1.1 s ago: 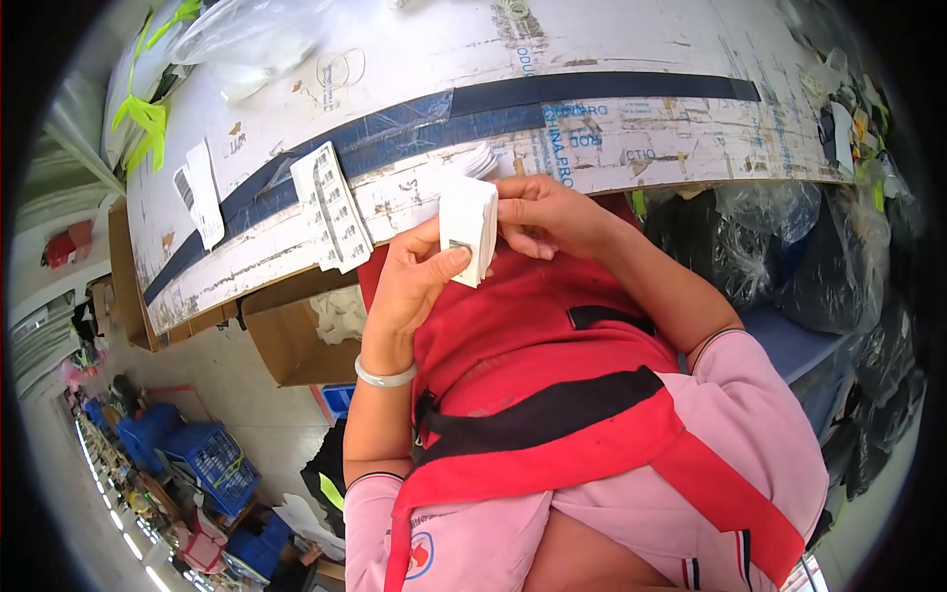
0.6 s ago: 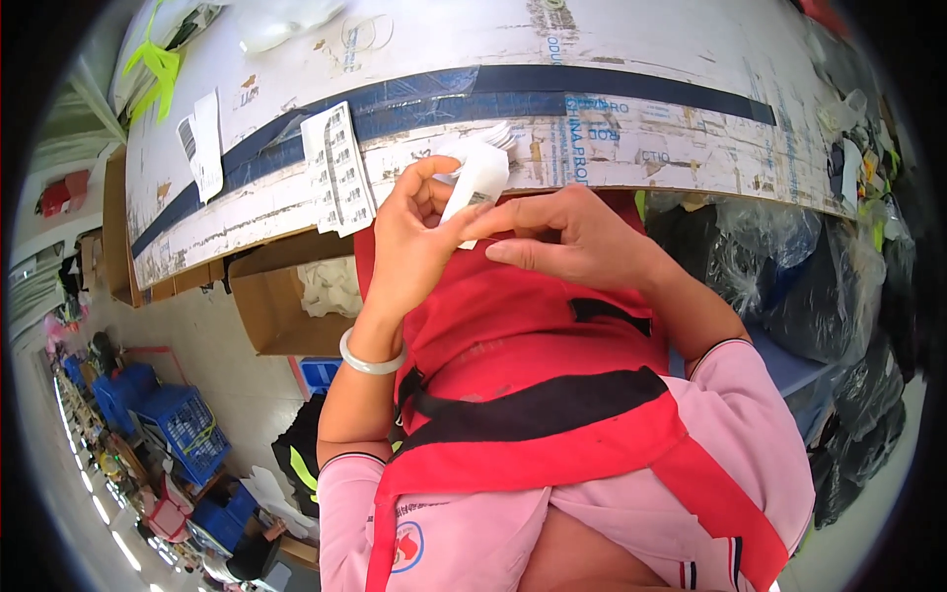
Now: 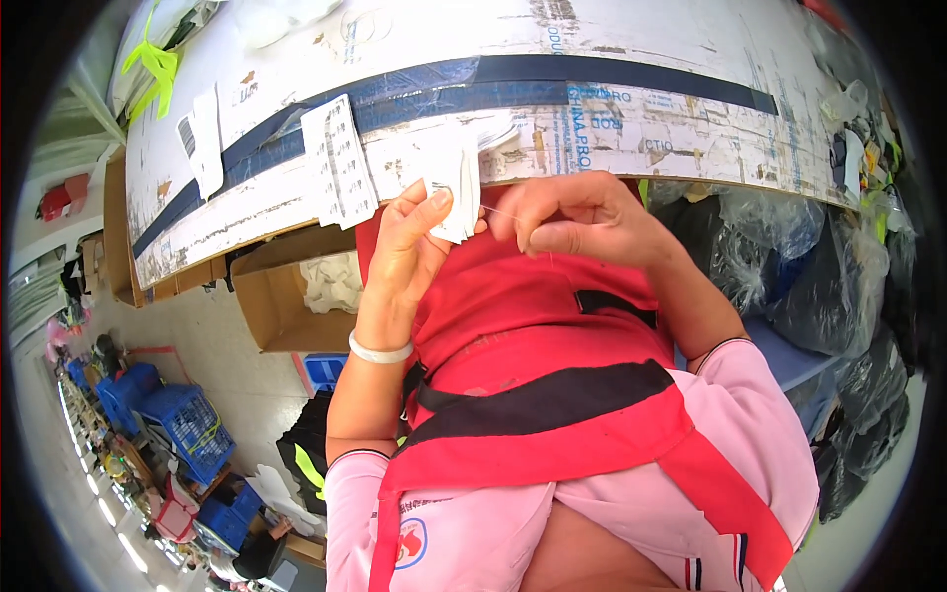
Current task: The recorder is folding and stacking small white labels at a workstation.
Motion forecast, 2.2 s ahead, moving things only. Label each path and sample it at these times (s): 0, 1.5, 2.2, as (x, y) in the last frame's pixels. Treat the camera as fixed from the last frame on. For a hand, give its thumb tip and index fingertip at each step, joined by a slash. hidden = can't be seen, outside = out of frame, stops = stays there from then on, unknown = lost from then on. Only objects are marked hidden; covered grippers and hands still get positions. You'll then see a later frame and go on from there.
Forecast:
bundle of white labels: (454, 189) (480, 191) (499, 198)
left hand: (442, 192)/(460, 174) (485, 211)/(455, 174) (491, 223)/(485, 166)
right hand: (536, 243)/(536, 246) (514, 265)/(490, 238) (514, 208)/(496, 176)

